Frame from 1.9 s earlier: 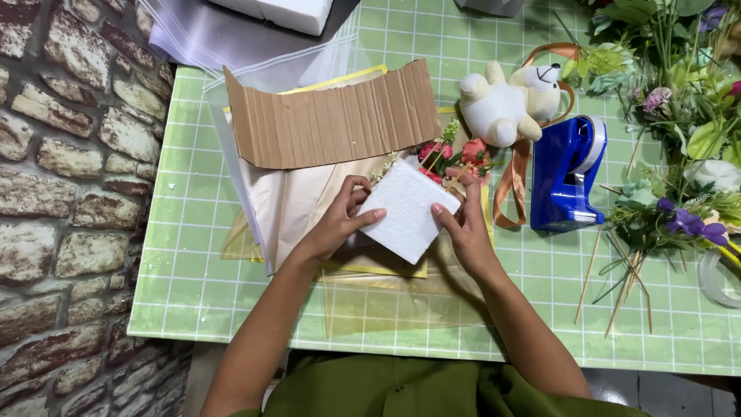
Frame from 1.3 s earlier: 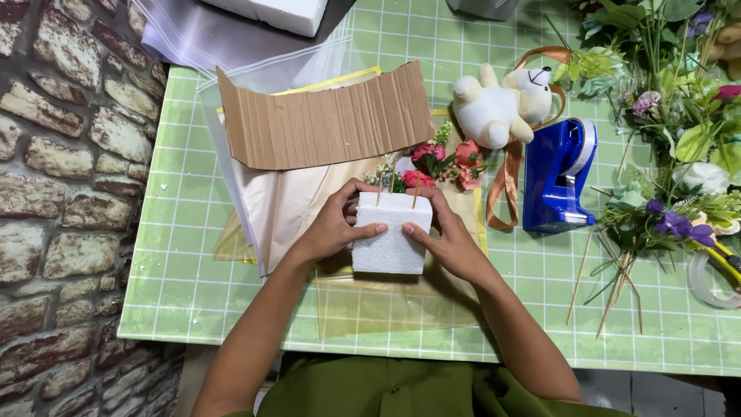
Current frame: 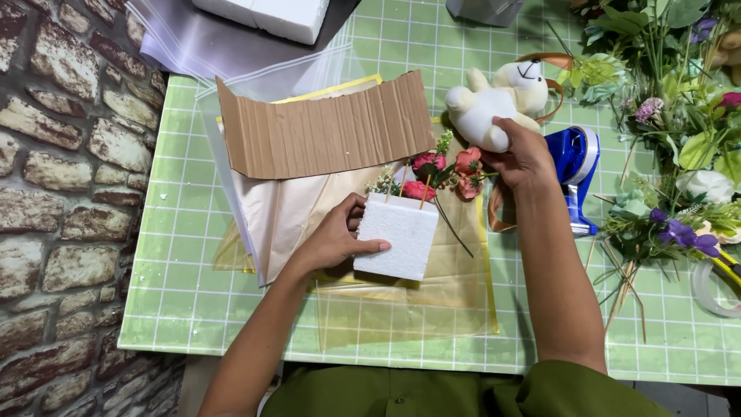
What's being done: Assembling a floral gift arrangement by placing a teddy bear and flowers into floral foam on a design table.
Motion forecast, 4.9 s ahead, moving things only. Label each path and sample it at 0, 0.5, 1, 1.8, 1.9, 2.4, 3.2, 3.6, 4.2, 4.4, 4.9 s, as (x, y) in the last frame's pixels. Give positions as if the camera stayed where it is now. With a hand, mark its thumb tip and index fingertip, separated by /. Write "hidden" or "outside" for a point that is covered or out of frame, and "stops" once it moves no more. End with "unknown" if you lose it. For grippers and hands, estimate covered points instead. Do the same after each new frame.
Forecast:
cream teddy bear: (496, 107) (486, 93) (415, 135) (404, 150) (404, 152) (421, 160) (418, 156) (416, 151) (404, 150) (407, 149) (402, 154)
left hand: (386, 249)/(373, 215) (386, 254)/(373, 216) (386, 258)/(372, 216) (386, 263)/(376, 202) (387, 264)/(377, 201) (400, 259)/(384, 208) (391, 256)/(374, 212) (391, 254)/(373, 209) (388, 248)/(370, 205) (390, 246)/(357, 167) (386, 237)/(346, 167)
right hand: (497, 112)/(509, 126) (462, 134)/(490, 97) (433, 155)/(422, 153) (411, 188)/(416, 159) (409, 192)/(413, 164) (421, 202)/(419, 176) (430, 193)/(423, 203) (435, 148)/(481, 89) (414, 175)/(427, 108) (418, 180)/(456, 104) (384, 234)/(439, 176)

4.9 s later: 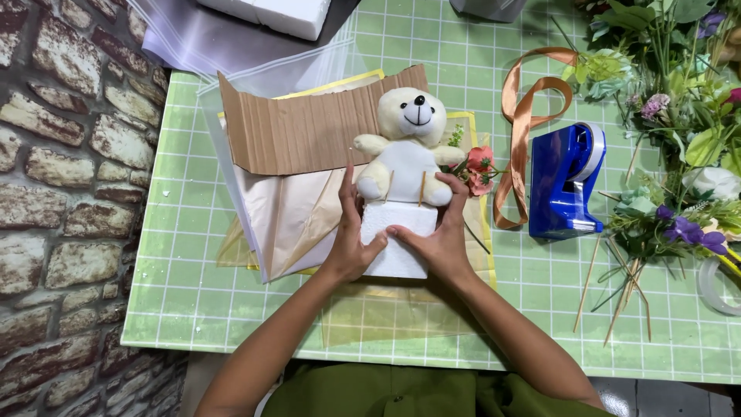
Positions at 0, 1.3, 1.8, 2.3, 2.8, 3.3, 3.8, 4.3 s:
white square foam block with skewers: (398, 240) (395, 243) (400, 249) (408, 243) (386, 226) (377, 226) stops
cream teddy bear: (406, 151) (404, 156) (416, 159) (439, 157) (524, 118) (505, 108) stops
left hand: (390, 234)/(350, 164) (387, 211)/(362, 181) (396, 224)/(370, 178) (404, 243)/(379, 178) (380, 225)/(366, 180) (370, 218)/(364, 176) (366, 212)/(357, 180) (369, 211)/(357, 183)
right hand: (388, 232)/(444, 173) (420, 204)/(441, 194) (428, 209)/(441, 177) (443, 199)/(460, 185) (522, 168)/(550, 145) (461, 194)/(465, 191) (468, 191)/(470, 193) (481, 182)/(487, 168)

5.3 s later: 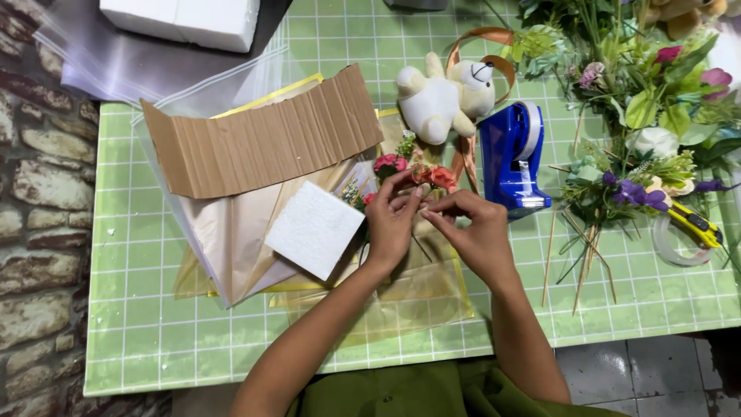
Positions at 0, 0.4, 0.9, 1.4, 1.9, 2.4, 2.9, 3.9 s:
peach flower sprig: (434, 178) (448, 179) (450, 174) stops
right hand: (424, 213)/(432, 209) (588, 104)/(590, 97) (573, 92)/(568, 98) (535, 78)/(536, 81) (562, 64)/(568, 65) (619, 26)/(627, 37) (586, 91)/(596, 73) (626, 51)/(606, 49)

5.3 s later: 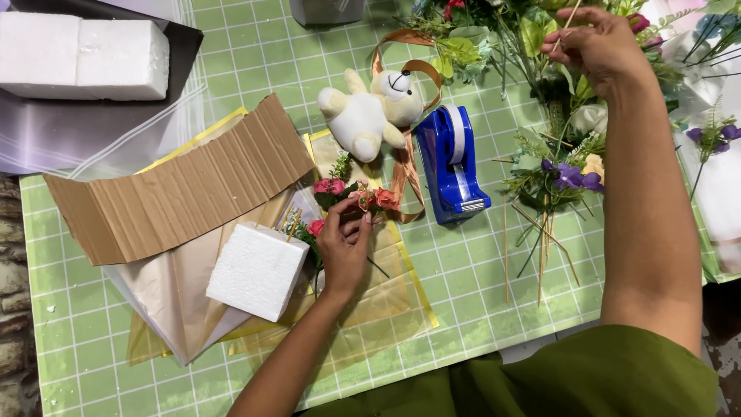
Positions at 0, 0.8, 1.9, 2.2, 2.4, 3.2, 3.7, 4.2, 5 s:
peach flower sprig: (377, 199) (377, 199) (378, 200) (379, 200) (379, 202) (329, 231) (321, 229) (327, 230) (291, 250)
short wooden stick: hidden hidden hidden hidden (506, 114) (423, 183) (361, 235) (358, 235) (332, 262)
bunch of leafy artificial flowers with pink blooms: (591, 41) (610, 30) (595, 48) stops
left hand: (369, 217)/(358, 198) (370, 216)/(358, 199) (369, 217)/(357, 199) (371, 217)/(359, 200) (370, 219)/(356, 201) (328, 254)/(311, 225) (322, 251)/(297, 221) (325, 254)/(295, 219) (324, 251)/(313, 232)
right hand: (564, 36)/(559, 19) (540, 78)/(552, 17) (532, 67)/(525, 80) (531, 101)/(521, 105) (510, 109)/(498, 114) (351, 249)/(338, 242) (363, 243)/(350, 255) (359, 243)/(354, 247) (336, 268)/(333, 261)

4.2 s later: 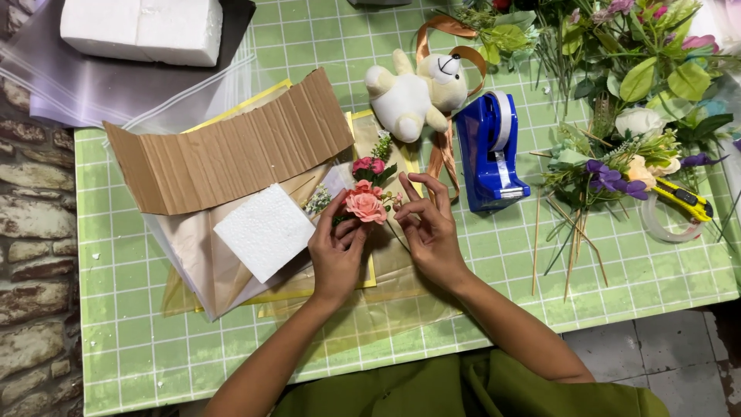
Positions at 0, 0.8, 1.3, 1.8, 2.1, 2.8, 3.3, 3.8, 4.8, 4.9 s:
peach flower sprig: (367, 204) (330, 220) (322, 214) (327, 215) (323, 213) (325, 217) (329, 217) (360, 217) stops
short wooden stick: (399, 210) (371, 234) (371, 233) (372, 233) (372, 233) (407, 216) (416, 213) hidden hidden hidden
left hand: (363, 227)/(338, 190) (362, 224)/(352, 205) (348, 217)/(342, 212) (352, 224)/(344, 212) (349, 220)/(342, 211) (356, 223)/(350, 219) (353, 228)/(350, 225) (380, 234)/(370, 224) (387, 238)/(376, 221) (386, 239)/(375, 220)
right hand: (400, 218)/(396, 220) (374, 240)/(372, 233) (375, 239)/(372, 233) (378, 238)/(375, 232) (376, 240)/(373, 234) (402, 212)/(405, 208) (405, 214)/(418, 205) (440, 175)/(459, 144) (553, 240)/(566, 248) (558, 237)/(568, 245)

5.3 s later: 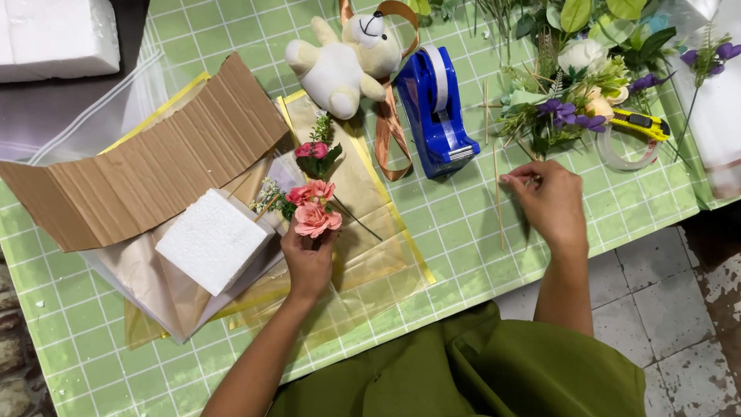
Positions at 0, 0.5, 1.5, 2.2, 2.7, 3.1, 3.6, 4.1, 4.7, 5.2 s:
peach flower sprig: (313, 210) (273, 216) (254, 220) (257, 221) (278, 223) (275, 222) (259, 219) (242, 219) (232, 219) (214, 221)
long wooden skewer: (498, 199) (511, 133) (351, 219) (351, 218) (361, 222) (356, 221) (339, 223) hidden hidden hidden
left hand: (340, 224)/(328, 219) (307, 215)/(300, 216) (283, 220)/(281, 220) (288, 221)/(282, 220) (307, 228)/(296, 227) (308, 222)/(297, 219) (306, 219)/(289, 215) (285, 219)/(270, 219) (274, 220)/(261, 212) (257, 219)/(238, 212)
right hand: (506, 180)/(511, 178) (524, 151)/(528, 154) (338, 218)/(331, 219) (338, 216)/(332, 219) (339, 220)/(333, 224) (335, 220)/(330, 221) (328, 222)/(327, 223) (353, 220)/(344, 235) (348, 202)/(350, 184) (336, 220)/(313, 194)

